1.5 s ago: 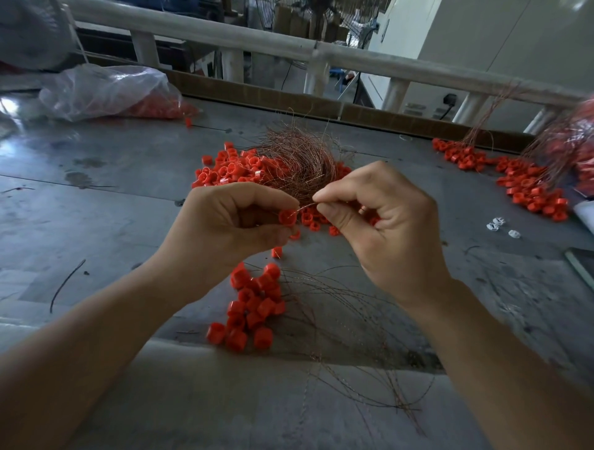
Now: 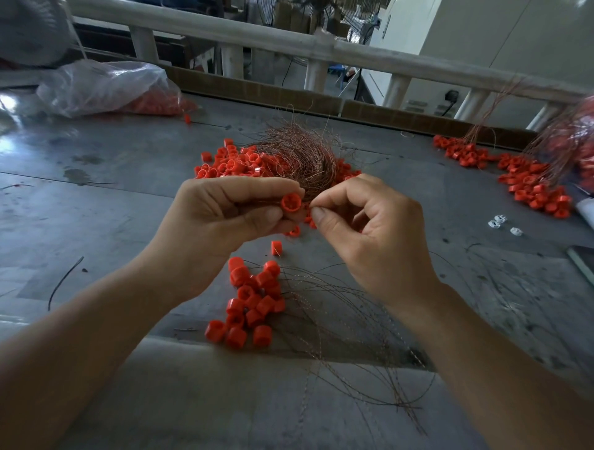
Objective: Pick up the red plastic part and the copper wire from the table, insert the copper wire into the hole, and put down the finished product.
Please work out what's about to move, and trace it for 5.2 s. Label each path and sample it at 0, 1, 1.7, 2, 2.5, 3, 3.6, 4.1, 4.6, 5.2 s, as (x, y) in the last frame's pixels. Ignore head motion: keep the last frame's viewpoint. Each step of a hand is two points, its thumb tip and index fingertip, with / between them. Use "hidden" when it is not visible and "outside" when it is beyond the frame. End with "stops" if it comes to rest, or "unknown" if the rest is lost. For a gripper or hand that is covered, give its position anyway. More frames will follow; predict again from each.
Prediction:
red plastic cap: (291, 201) (290, 218) (287, 213) (290, 217) (293, 219) (293, 222) (290, 219) (286, 218) (285, 225) (290, 231)
copper wire: (305, 205) (390, 311) (308, 302) (311, 304) (317, 292) (317, 291) (312, 286) (307, 288) (307, 299) (310, 303)
red plastic insert: hidden hidden hidden hidden (343, 201) (325, 210) (314, 212) (297, 216) (292, 224) (292, 231)
left hand: (288, 221)/(299, 181) (279, 235)/(302, 213) (277, 233)/(299, 208) (279, 236)/(301, 210) (282, 238)/(305, 211) (290, 238)/(305, 211) (282, 236)/(303, 211) (282, 235)/(303, 209) (282, 237)/(304, 212) (283, 244)/(306, 225)
right hand: (311, 207)/(307, 213) (286, 236)/(287, 233) (368, 224)/(367, 221) (366, 227)/(364, 223) (341, 200)/(328, 199) (326, 211)/(309, 208) (314, 221)/(300, 197) (292, 230)/(291, 203) (284, 234)/(286, 198) (282, 241)/(285, 219)

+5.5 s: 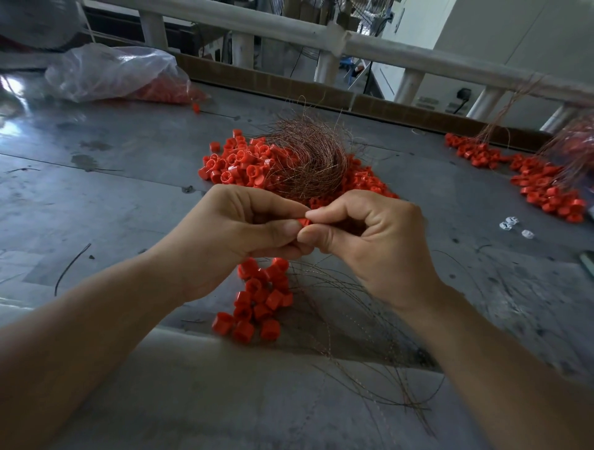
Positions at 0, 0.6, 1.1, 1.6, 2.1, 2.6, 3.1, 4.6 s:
red plastic cap: (303, 223) hidden hidden (279, 196) (287, 235) (293, 264) stops
copper wire: (320, 297) hidden hidden (301, 208) (309, 219) (319, 263) (338, 278) hidden
left hand: (297, 238)/(323, 215) (328, 246)/(324, 176) (322, 247)/(327, 178) (277, 186)/(301, 146) (280, 229)/(283, 215) (296, 255)/(294, 256) (245, 203)/(250, 171) (301, 233)/(313, 220)
right hand: (295, 231)/(300, 207) (290, 229)/(292, 232) (283, 232)/(284, 229) (290, 222)/(291, 215) (319, 219)/(323, 227) (319, 258)/(322, 261) (314, 246)/(319, 251) (310, 216)/(304, 175)

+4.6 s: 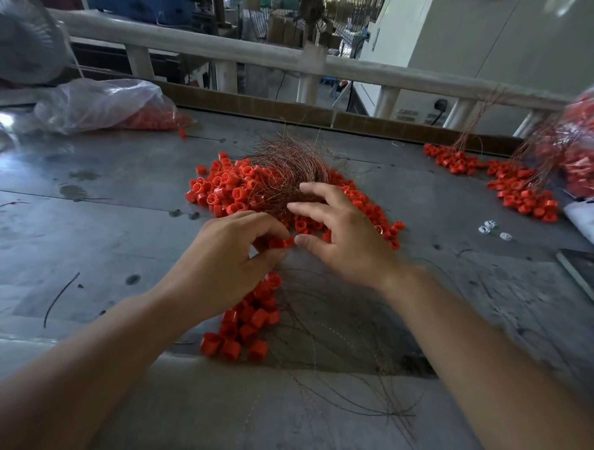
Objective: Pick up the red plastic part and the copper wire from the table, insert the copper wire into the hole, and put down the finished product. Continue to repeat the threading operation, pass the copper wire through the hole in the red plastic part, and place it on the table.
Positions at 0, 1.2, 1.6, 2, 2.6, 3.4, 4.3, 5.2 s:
red plastic cap: hidden hidden (282, 203) (286, 226) (287, 224) (293, 218) (291, 222) (294, 230)
copper wire: hidden (332, 180) (366, 157) (327, 197) (302, 222) (310, 216) (319, 219) (337, 279)
left hand: (284, 250)/(294, 237) (303, 221)/(301, 221) (291, 222)/(302, 196) (297, 252)/(297, 217) (301, 252)/(302, 221) (287, 238)/(304, 209) (284, 240)/(305, 215) (284, 248)/(305, 224)
right hand: (293, 233)/(286, 195) (390, 145)/(370, 137) (402, 147)/(415, 118) (318, 203)/(319, 186) (297, 228)/(305, 216) (306, 218)/(313, 208) (323, 206)/(332, 205) (348, 238)/(349, 241)

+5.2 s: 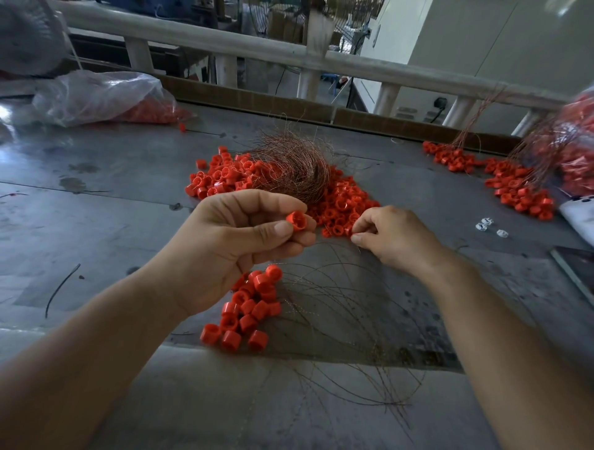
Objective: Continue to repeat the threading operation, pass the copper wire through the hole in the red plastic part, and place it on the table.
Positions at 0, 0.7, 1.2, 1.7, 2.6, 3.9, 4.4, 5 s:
red plastic cap: (296, 221) (296, 225) (291, 222) (294, 229) (298, 229) hidden (274, 221) (266, 243)
copper wire: (339, 269) (333, 267) (322, 269) (325, 272) (324, 277) hidden (294, 225) (295, 220)
red plastic insert: hidden (324, 210) (301, 221) (299, 229) (301, 229) hidden hidden hidden
left hand: (286, 238)/(307, 215) (289, 239)/(310, 221) (287, 238)/(302, 217) (292, 241)/(311, 223) (293, 243)/(314, 228) (309, 247)/(310, 187) (283, 214)/(296, 176) (278, 227)/(276, 210)
right hand: (348, 232)/(349, 235) (318, 210)/(309, 201) (291, 235)/(293, 211) (290, 243)/(290, 223) (293, 238)/(293, 222) (282, 242)/(279, 244) (288, 220)/(273, 210) (304, 214)/(311, 226)

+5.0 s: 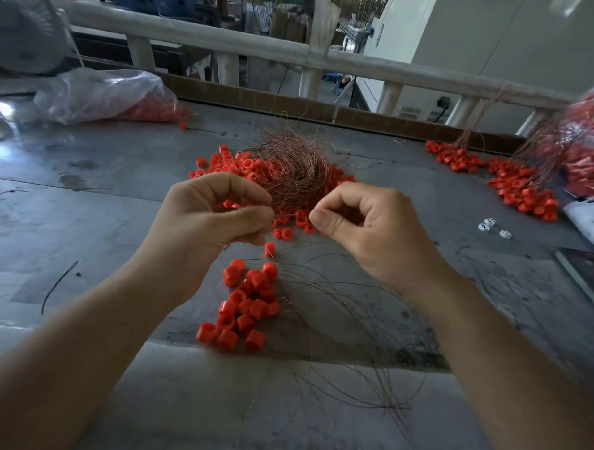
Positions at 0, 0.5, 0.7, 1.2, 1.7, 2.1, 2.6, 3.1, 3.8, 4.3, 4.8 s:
red plastic cap: (263, 241) (258, 256) (256, 261) stops
copper wire: (292, 218) (293, 254) (310, 271) hidden hidden hidden hidden hidden hidden hidden hidden
red plastic cap: hidden hidden hidden (229, 216) hidden hidden hidden hidden hidden (277, 202) (282, 211)
copper wire: hidden hidden hidden hidden hidden hidden hidden hidden (304, 203) (315, 191) (297, 210)
left hand: (274, 225)/(272, 208) (283, 242)/(272, 255) (250, 212)/(250, 212) (241, 216)/(244, 207) (270, 210)/(265, 213) (278, 215)/(273, 214) (277, 222)/(273, 218) (301, 227)/(299, 210) (279, 216)/(293, 204) (281, 226)/(291, 191) (290, 237)/(295, 206)
right hand: (301, 212)/(308, 224) (296, 253)/(310, 260) (298, 241)/(310, 252) (339, 198)/(345, 212) (303, 218)/(302, 199) (287, 228)/(293, 184) (288, 224)/(287, 189) (277, 224)/(269, 191) (314, 198)/(313, 200) (324, 187)/(323, 192) (298, 208)/(298, 219)

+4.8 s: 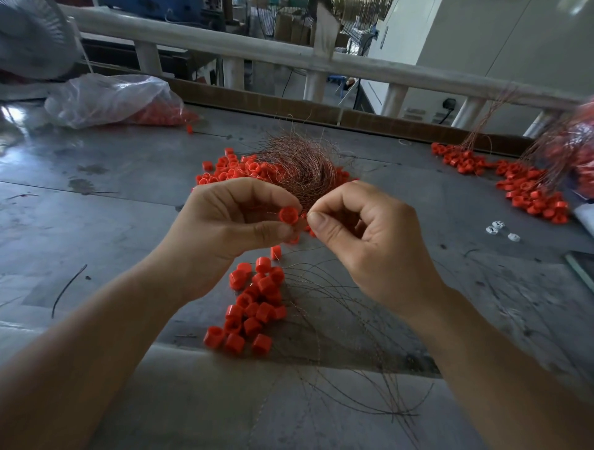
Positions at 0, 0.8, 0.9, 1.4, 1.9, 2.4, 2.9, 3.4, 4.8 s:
red plastic cap: (289, 215) (285, 212) (290, 209) (292, 209) (289, 209) (298, 221) (298, 226) (300, 226) (291, 229)
copper wire: (303, 214) (305, 214) (309, 213) (311, 213) (309, 214) (315, 224) (361, 251) (364, 253) (316, 284)
red plastic insert: hidden hidden hidden hidden hidden hidden hidden (365, 215) (301, 229)
left hand: (297, 242)/(302, 210) (285, 237)/(296, 210) (282, 231)/(301, 203) (276, 223)/(299, 195) (277, 227)/(301, 200) (286, 235)/(309, 213) (286, 240)/(311, 218) (289, 241)/(313, 220) (288, 245)/(308, 224)
right hand: (305, 213)/(304, 223) (307, 216)/(311, 228) (310, 214)/(313, 227) (312, 212)/(316, 225) (311, 212)/(314, 226) (300, 228)/(304, 238) (361, 222)/(355, 219) (357, 216)/(361, 212) (288, 243)/(290, 221)

